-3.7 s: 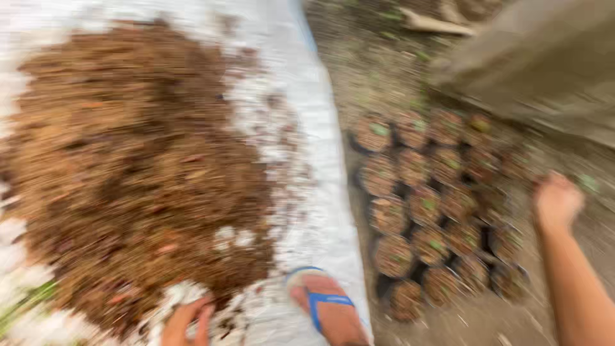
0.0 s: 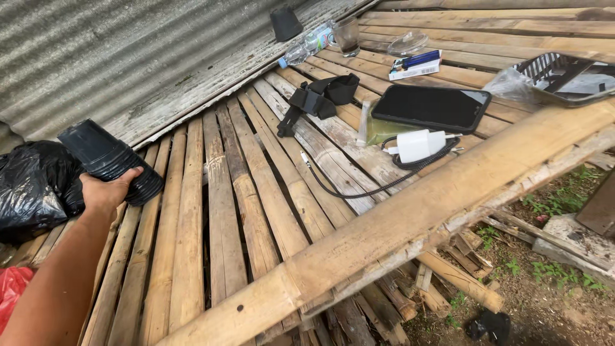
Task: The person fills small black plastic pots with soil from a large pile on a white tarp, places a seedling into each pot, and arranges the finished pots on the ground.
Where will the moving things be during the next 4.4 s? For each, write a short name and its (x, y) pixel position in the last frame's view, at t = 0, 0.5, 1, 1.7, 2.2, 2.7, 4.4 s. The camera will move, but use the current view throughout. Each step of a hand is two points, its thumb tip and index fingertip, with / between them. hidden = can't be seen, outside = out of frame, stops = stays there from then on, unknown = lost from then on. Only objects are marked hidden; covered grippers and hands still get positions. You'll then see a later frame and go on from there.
stack of black plastic pots: (111, 161) (60, 64) outside outside outside outside outside
left hand: (146, 161)/(96, 163) (112, 90)/(46, 65) outside outside outside outside outside

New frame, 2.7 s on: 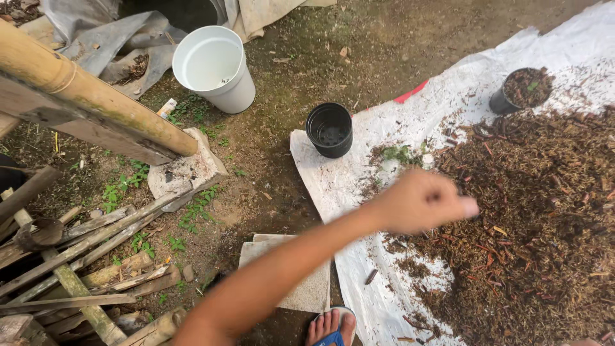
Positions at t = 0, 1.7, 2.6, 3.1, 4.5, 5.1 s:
small black plastic pot: hidden (317, 120) (232, 194) (429, 279) (407, 310) (400, 312)
left hand: (462, 216)/(436, 220) (297, 116)/(296, 113) (218, 188)/(213, 177) (418, 259)/(419, 251) (396, 294)/(398, 285) (390, 295)/(392, 287)
right hand: (480, 323)/(491, 302) (517, 302)/(527, 289) (575, 311)/(599, 300) (524, 277)/(543, 247) (499, 291)/(487, 264) (513, 319)/(498, 294)

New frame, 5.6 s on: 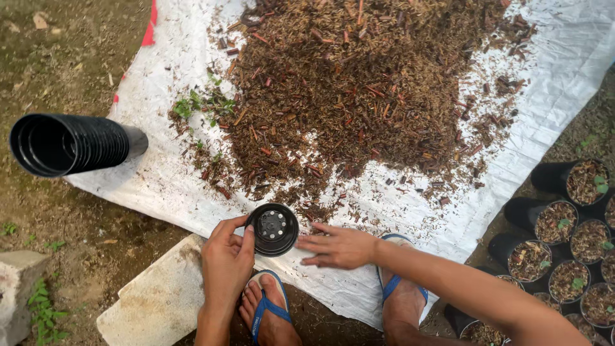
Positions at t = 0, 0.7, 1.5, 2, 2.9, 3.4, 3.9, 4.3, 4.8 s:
small black plastic pot: (272, 230) (272, 235) (278, 239) (294, 237) (338, 171) (346, 168) (346, 169) (348, 169) (353, 170)
left hand: (250, 228)/(248, 221) (251, 234)/(249, 227) (259, 234)/(258, 225) (274, 233)/(274, 225) (346, 208)/(313, 150) (358, 200)/(326, 148) (352, 200)/(321, 148) (358, 203)/(325, 151) (359, 202)/(329, 154)
right hand: (320, 263)/(295, 260) (463, 150)/(482, 132) (467, 93)/(473, 77) (419, 130)/(421, 112) (416, 151)/(415, 122) (387, 169)/(385, 139) (366, 181)/(357, 155) (413, 156)/(416, 117) (379, 170)/(377, 153)

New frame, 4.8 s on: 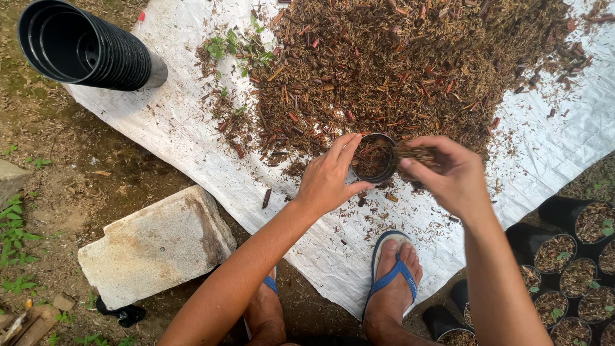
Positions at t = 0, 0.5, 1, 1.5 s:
left hand: (374, 191)/(357, 135) (373, 188)/(355, 133) (337, 176)/(332, 164) (272, 109)/(267, 109)
right hand: (406, 164)/(408, 146) (386, 187)/(375, 157) (429, 168)/(436, 148) (454, 163)/(460, 167)

